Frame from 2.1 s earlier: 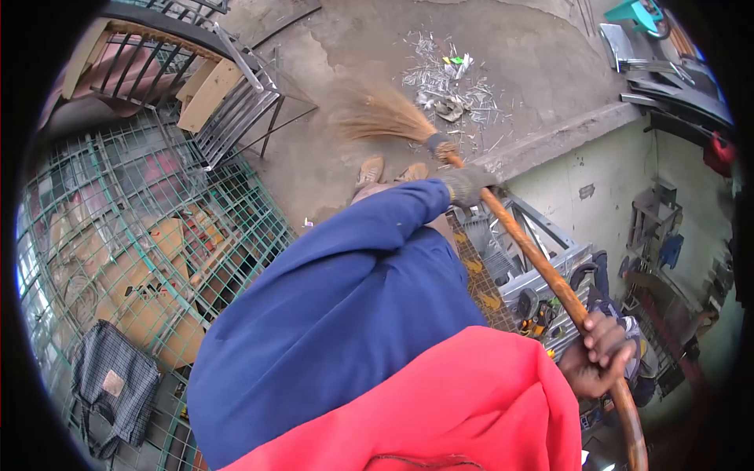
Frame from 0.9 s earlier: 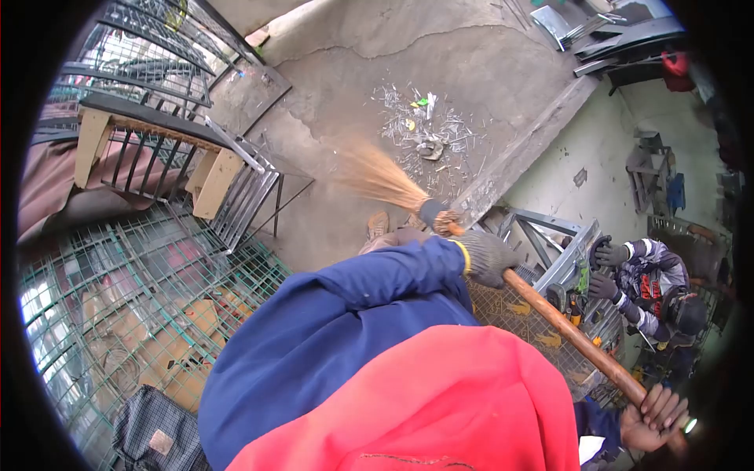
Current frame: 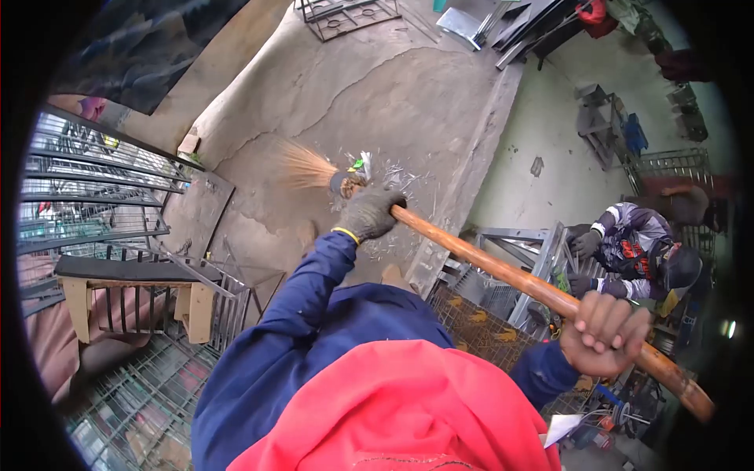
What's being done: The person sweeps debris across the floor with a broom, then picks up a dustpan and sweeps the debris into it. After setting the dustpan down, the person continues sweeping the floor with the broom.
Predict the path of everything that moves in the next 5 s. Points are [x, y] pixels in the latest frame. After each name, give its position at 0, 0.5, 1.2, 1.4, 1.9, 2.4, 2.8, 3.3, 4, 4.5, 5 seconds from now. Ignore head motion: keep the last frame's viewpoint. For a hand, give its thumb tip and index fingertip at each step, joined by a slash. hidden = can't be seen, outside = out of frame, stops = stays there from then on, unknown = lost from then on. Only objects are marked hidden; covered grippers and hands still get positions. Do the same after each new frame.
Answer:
stick broom with wooden handle: [412, 221] [329, 167] [300, 149] [279, 128] [291, 169] [292, 164] [269, 123] [287, 144] [291, 186] [288, 185] [283, 141]
left hand: [392, 211]/[392, 203] [360, 202]/[372, 195] [340, 185]/[354, 179] [308, 156]/[322, 144] [327, 203]/[346, 196] [347, 208]/[357, 201] [311, 155]/[321, 148] [321, 178]/[335, 166] [315, 209]/[331, 204] [337, 215]/[347, 212] [315, 174]/[328, 165]

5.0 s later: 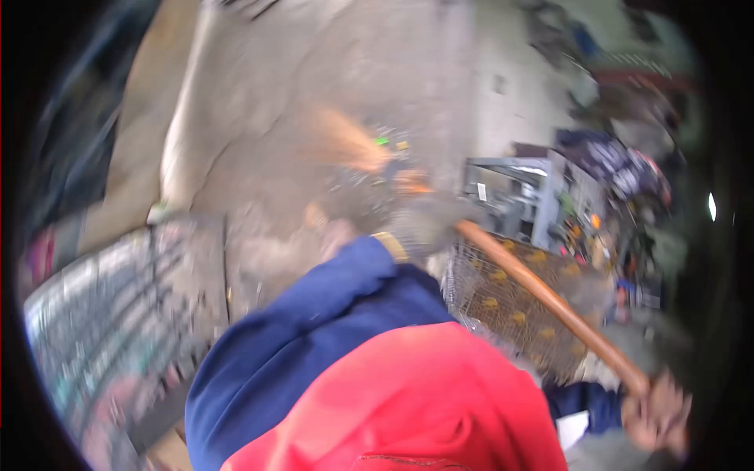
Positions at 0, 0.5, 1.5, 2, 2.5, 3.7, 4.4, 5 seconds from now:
stick broom with wooden handle: [468, 231] [499, 218] [583, 113] [547, 107] [547, 66] [484, 64] [485, 59] [450, 158]
long-handled metal dustpan: hidden outside outside outside outside outside outside [418, 53]
left hand: [457, 229]/[469, 218] [438, 194]/[439, 172] [327, 34]/[325, 35] outside outside outside outside outside
right hand: [680, 425]/[669, 422] [668, 339]/[652, 345] [687, 156]/[675, 165] [664, 200]/[650, 200] [670, 133]/[652, 121] [643, 39]/[622, 15] [631, 57]/[599, 35] unknown

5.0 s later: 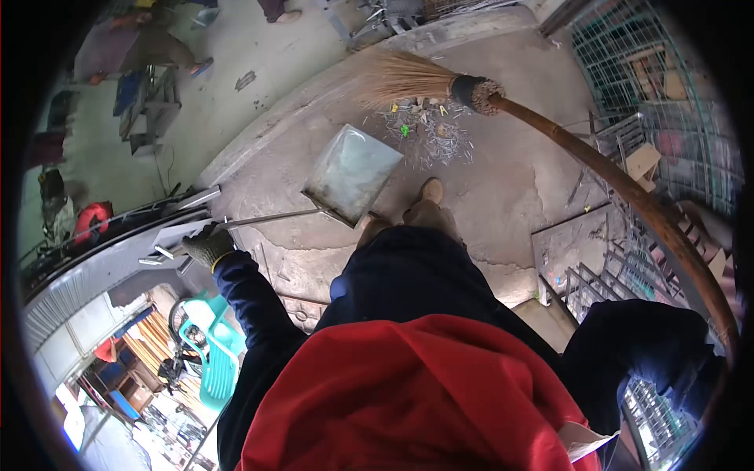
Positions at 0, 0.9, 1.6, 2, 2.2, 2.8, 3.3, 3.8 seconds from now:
stick broom with wooden handle: [554, 130] [561, 208] [504, 251] [534, 219] [560, 223] [521, 236] [514, 250] [508, 248]
long-handled metal dustpan: [351, 177] [320, 182] [298, 197] [301, 190] [295, 199] [304, 198] stops
left hand: [212, 226]/[196, 229] [233, 252]/[242, 246] [208, 244]/[213, 240] [240, 242]/[240, 246] [245, 242]/[242, 254] [255, 244]/[250, 254] stops

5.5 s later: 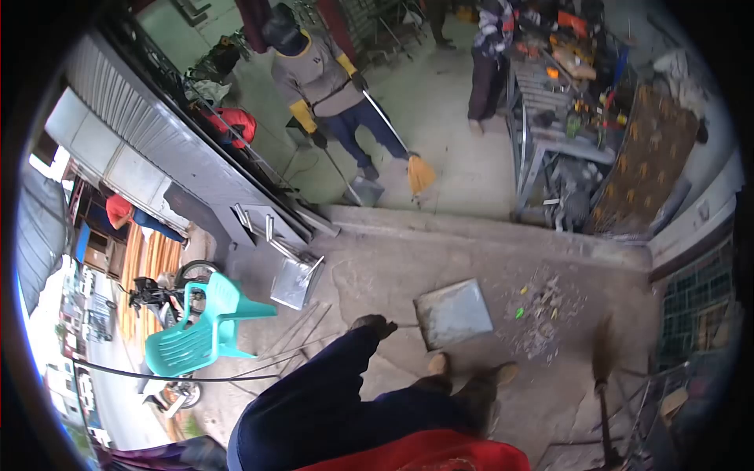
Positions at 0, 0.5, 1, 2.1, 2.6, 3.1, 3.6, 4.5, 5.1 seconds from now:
stick broom with wooden handle: [606, 430] hidden hidden [651, 429] [656, 439] [644, 447] [659, 394] [640, 378] [596, 419]
long-handled metal dustpan: [450, 314] hidden hidden [481, 337] [513, 358] [513, 358] [470, 322] [479, 314] [466, 320]

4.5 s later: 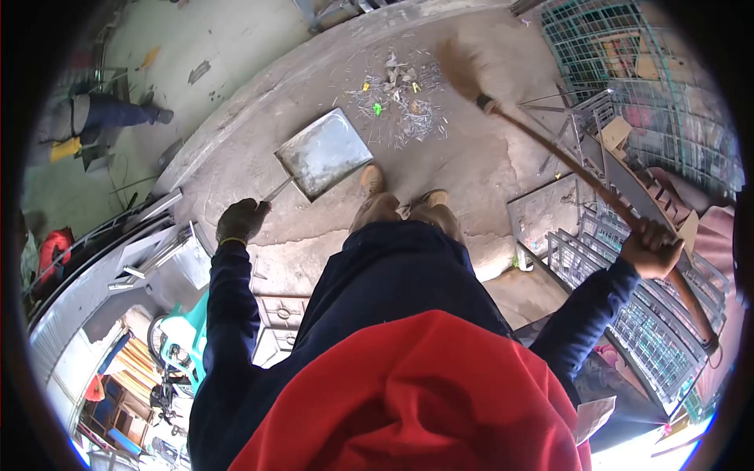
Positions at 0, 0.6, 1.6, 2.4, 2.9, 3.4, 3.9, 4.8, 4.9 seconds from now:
stick broom with wooden handle: [554, 148] [519, 215] [556, 160] [555, 120] [579, 153] [529, 174] [473, 211] [599, 245] [574, 242]
left hand: [267, 204]/[254, 215] [253, 241]/[246, 249] [359, 163]/[349, 147] [534, 125]/[527, 122] [541, 154]/[533, 150] [498, 178]/[491, 173] [462, 213]/[455, 202] [585, 246]/[585, 239] [554, 231]/[554, 225]
right hand: [683, 244]/[666, 247] [659, 394]/[642, 390] [694, 281]/[669, 279] [692, 150]/[680, 161] [719, 187]/[707, 197] [718, 211]/[703, 226] [707, 232]/[691, 252] [661, 410]/[653, 404] [658, 359]/[649, 353]

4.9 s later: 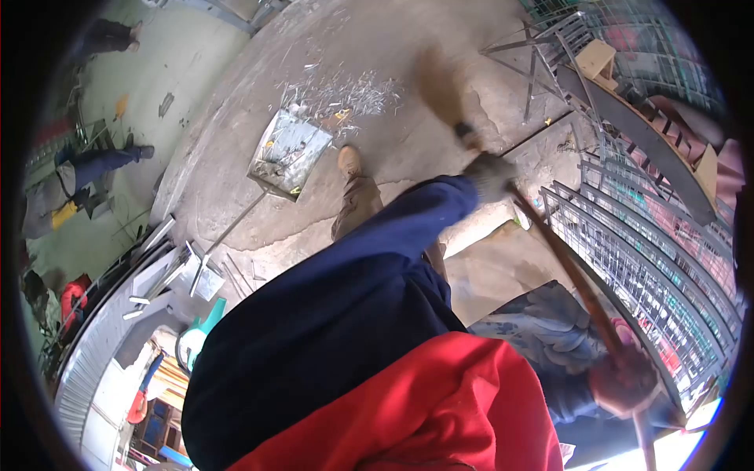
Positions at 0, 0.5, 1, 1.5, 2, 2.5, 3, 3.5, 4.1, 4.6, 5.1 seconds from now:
stick broom with wooden handle: [524, 205] [549, 246] [486, 257] [479, 250] [560, 268] [465, 278] [427, 246] [489, 246] [506, 272] [437, 282] [403, 264]
left hand: [511, 190]/[509, 183] [539, 244]/[540, 229] [475, 254]/[471, 243] [460, 225]/[454, 221] [550, 256]/[551, 245] [464, 261]/[459, 252] [435, 224]/[430, 217] [493, 221]/[488, 215] [503, 257]/[502, 248] [444, 269]/[437, 257] [405, 239]/[400, 234]
right hand: [658, 388]/[644, 378] outside [643, 391]/[632, 386] [609, 337]/[594, 338] [628, 450]/[623, 447] [618, 445]/[611, 440] [603, 375]/[576, 382] [604, 466]/[588, 460] outside [625, 461]/[608, 458] [603, 360]/[577, 372]

